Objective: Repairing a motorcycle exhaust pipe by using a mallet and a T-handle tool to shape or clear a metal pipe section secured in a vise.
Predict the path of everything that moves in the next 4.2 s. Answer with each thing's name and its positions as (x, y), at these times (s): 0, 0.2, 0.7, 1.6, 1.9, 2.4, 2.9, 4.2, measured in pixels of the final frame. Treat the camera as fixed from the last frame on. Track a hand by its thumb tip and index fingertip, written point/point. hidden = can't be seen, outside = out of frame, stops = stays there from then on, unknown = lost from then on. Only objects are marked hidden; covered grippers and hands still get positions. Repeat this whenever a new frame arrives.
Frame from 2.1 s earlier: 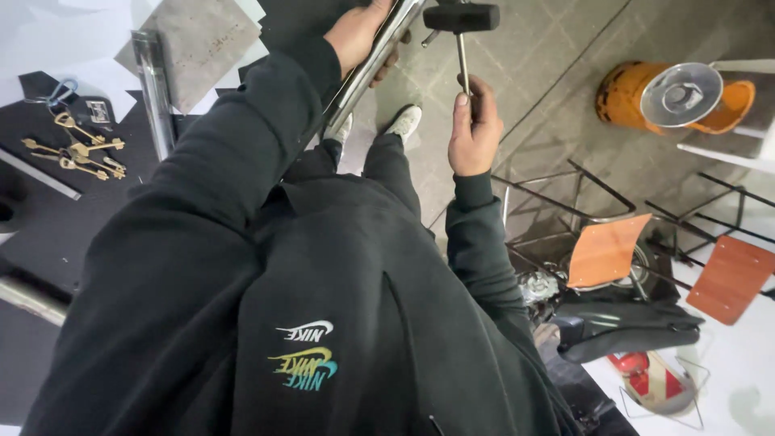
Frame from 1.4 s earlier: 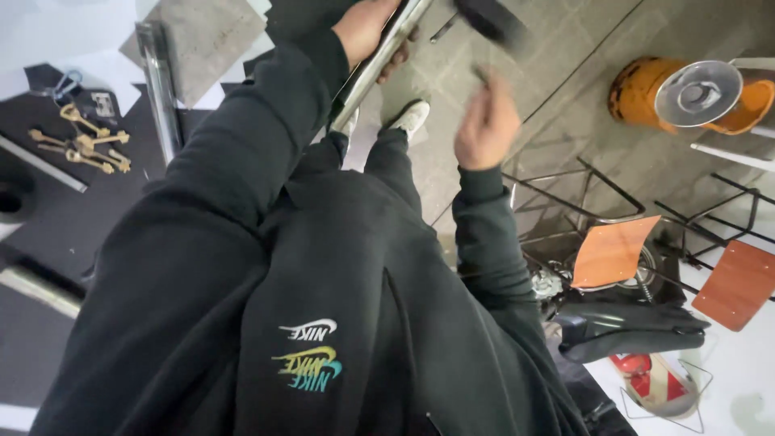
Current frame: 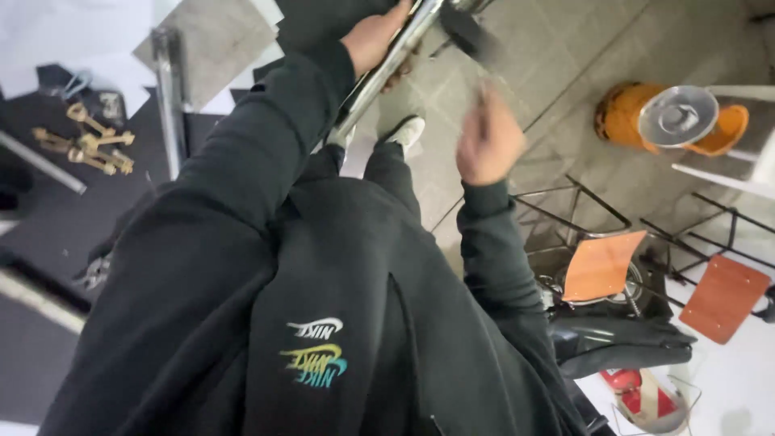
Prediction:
black-headed mallet with metal handle: (473, 51) (497, 62) (441, 76) (461, 100) (409, 99) (411, 92) (437, 87) (519, 63)
left hand: (410, 9)/(417, 62) (412, 10)/(419, 60) (409, 22)/(419, 68) (422, 26)/(427, 46) (414, 15)/(425, 58) (408, 3)/(418, 31) (418, 0)/(425, 48) outside/(419, 59)
right hand: (484, 112)/(491, 89) (488, 112)/(495, 91) (469, 133)/(470, 109) (465, 141)/(470, 123) (445, 152)/(448, 132) (441, 139)/(444, 118) (455, 126)/(458, 105) (507, 112)/(506, 93)

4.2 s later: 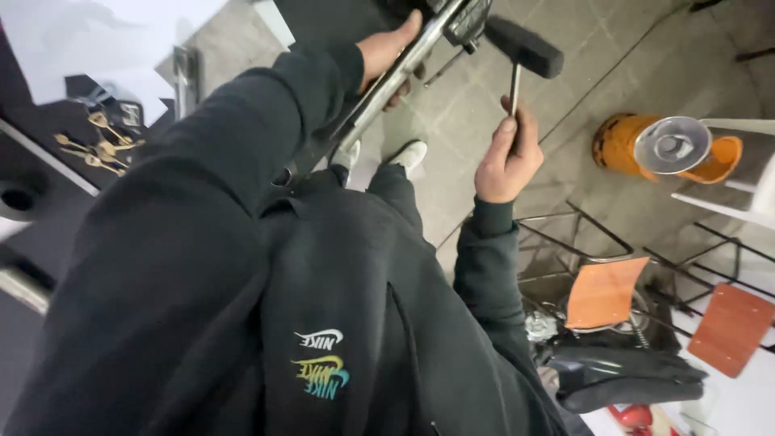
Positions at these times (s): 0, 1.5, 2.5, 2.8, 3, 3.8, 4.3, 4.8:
black-headed mallet with metal handle: (519, 65) (432, 122) (433, 130) (406, 106) (437, 118) (423, 107) (427, 100) (408, 76)
left hand: (417, 3)/(423, 62) (419, 36)/(425, 67) (424, 36)/(434, 70) (428, 37)/(430, 70) (426, 20)/(431, 64) (425, 16)/(432, 59) (428, 17)/(436, 62) (431, 20)/(441, 59)
right hand: (507, 113)/(507, 95) (436, 170)/(434, 161) (440, 165)/(436, 155) (433, 161)/(434, 157) (438, 157)/(436, 144) (441, 146)/(439, 146) (449, 136)/(444, 136) (443, 130)/(447, 110)

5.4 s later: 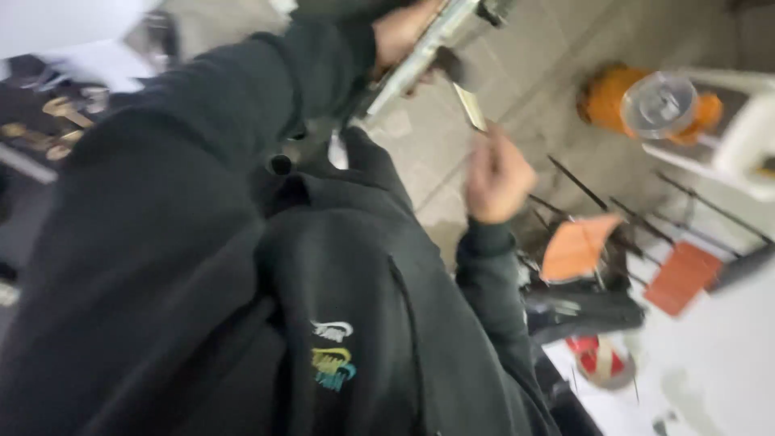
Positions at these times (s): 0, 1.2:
black-headed mallet with metal handle: (459, 82) (519, 108)
left hand: outside/(451, 58) outside/(437, 47)
right hand: (481, 130)/(482, 116) (466, 139)/(456, 134)

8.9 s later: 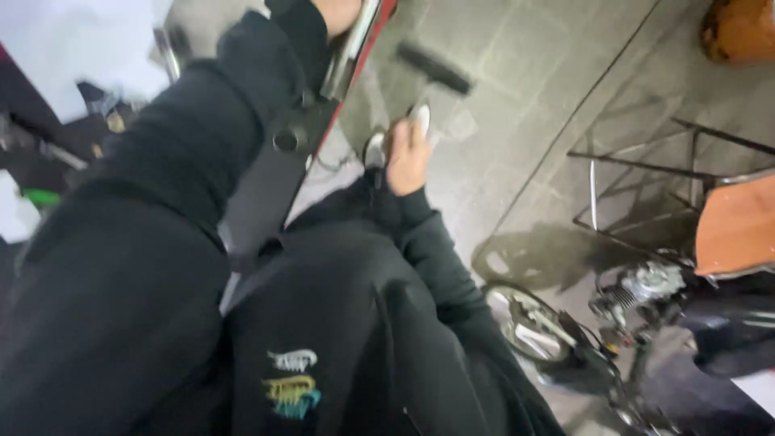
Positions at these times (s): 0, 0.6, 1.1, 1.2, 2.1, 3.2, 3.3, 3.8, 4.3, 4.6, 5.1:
black-headed mallet with metal handle: (429, 80) (506, 82) (510, 88) (505, 84) (488, 72) (468, 45) (471, 36) outside outside outside outside
rolled sheet-metal pipe section: hidden (255, 101) (260, 100) (261, 97) (293, 106) (341, 51) (345, 40) (349, 24) (352, 8) (354, 13) (354, 7)
right hand: (401, 114)/(392, 122) (469, 121)/(454, 132) (476, 126)/(463, 138) (473, 126)/(460, 139) (458, 120)/(450, 131) (449, 99)/(435, 113) (448, 91)/(435, 107) (452, 27)/(432, 43) outside outside outside/(466, 4)

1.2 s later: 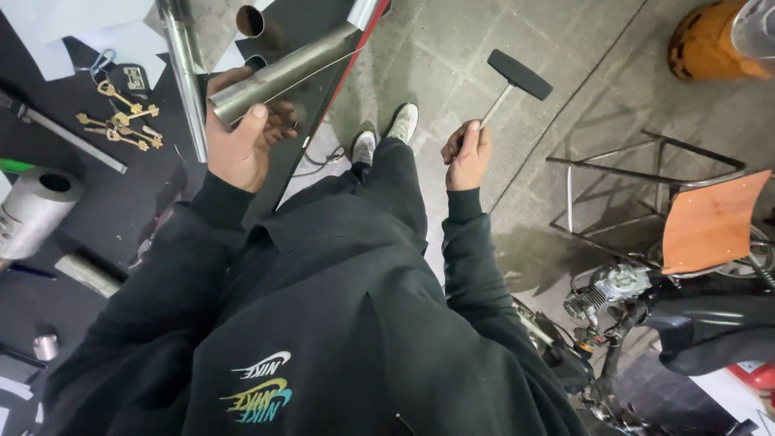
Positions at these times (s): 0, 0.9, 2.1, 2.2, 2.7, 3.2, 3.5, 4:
black-headed mallet with metal handle: (511, 85) (497, 72) (480, 44) (484, 35) outside outside outside outside
rolled sheet-metal pipe section: (285, 75) (317, 85) (357, 42) (361, 32) (365, 17) (370, 2) stops
left hand: (260, 110)/(245, 76) (273, 147)/(301, 73) outside outside unknown
right hand: (478, 123)/(465, 136) (465, 116)/(456, 127) (459, 94)/(444, 108) (459, 87)/(444, 102) (470, 24)/(449, 39) outside outside outside/(484, 4)

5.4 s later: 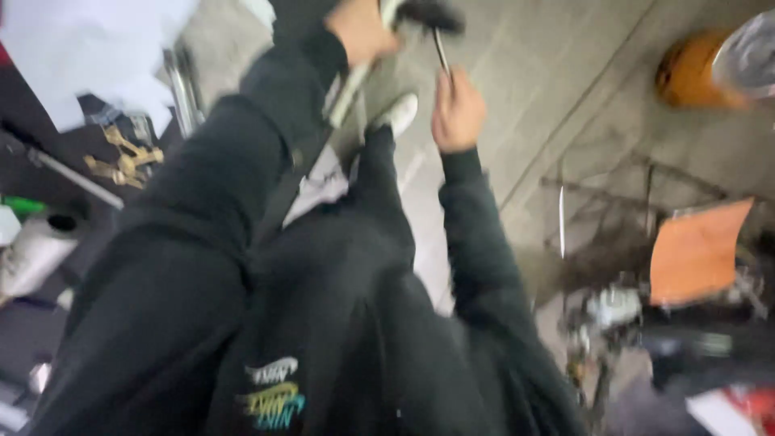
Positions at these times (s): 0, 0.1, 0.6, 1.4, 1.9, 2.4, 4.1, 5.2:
black-headed mallet with metal handle: (435, 28) (496, 62) (444, 51) (484, 49) outside (456, 5) (418, 44) (426, 43)
rolled sheet-metal pipe section: (361, 64) (366, 56) (358, 67) (367, 55) (360, 35) (363, 51) hidden (364, 59)
left hand: (401, 53)/(391, 34) (391, 24)/outside (400, 52)/(391, 24) (394, 22)/outside (397, 33)/outside (405, 40)/outside unknown
right hand: (439, 72)/(444, 81) (465, 82)/(449, 87) (458, 116)/(448, 126) (448, 67)/(435, 60) (444, 62)/(443, 63) (448, 44)/(447, 45) (415, 104)/(415, 105) (424, 107)/(430, 102)

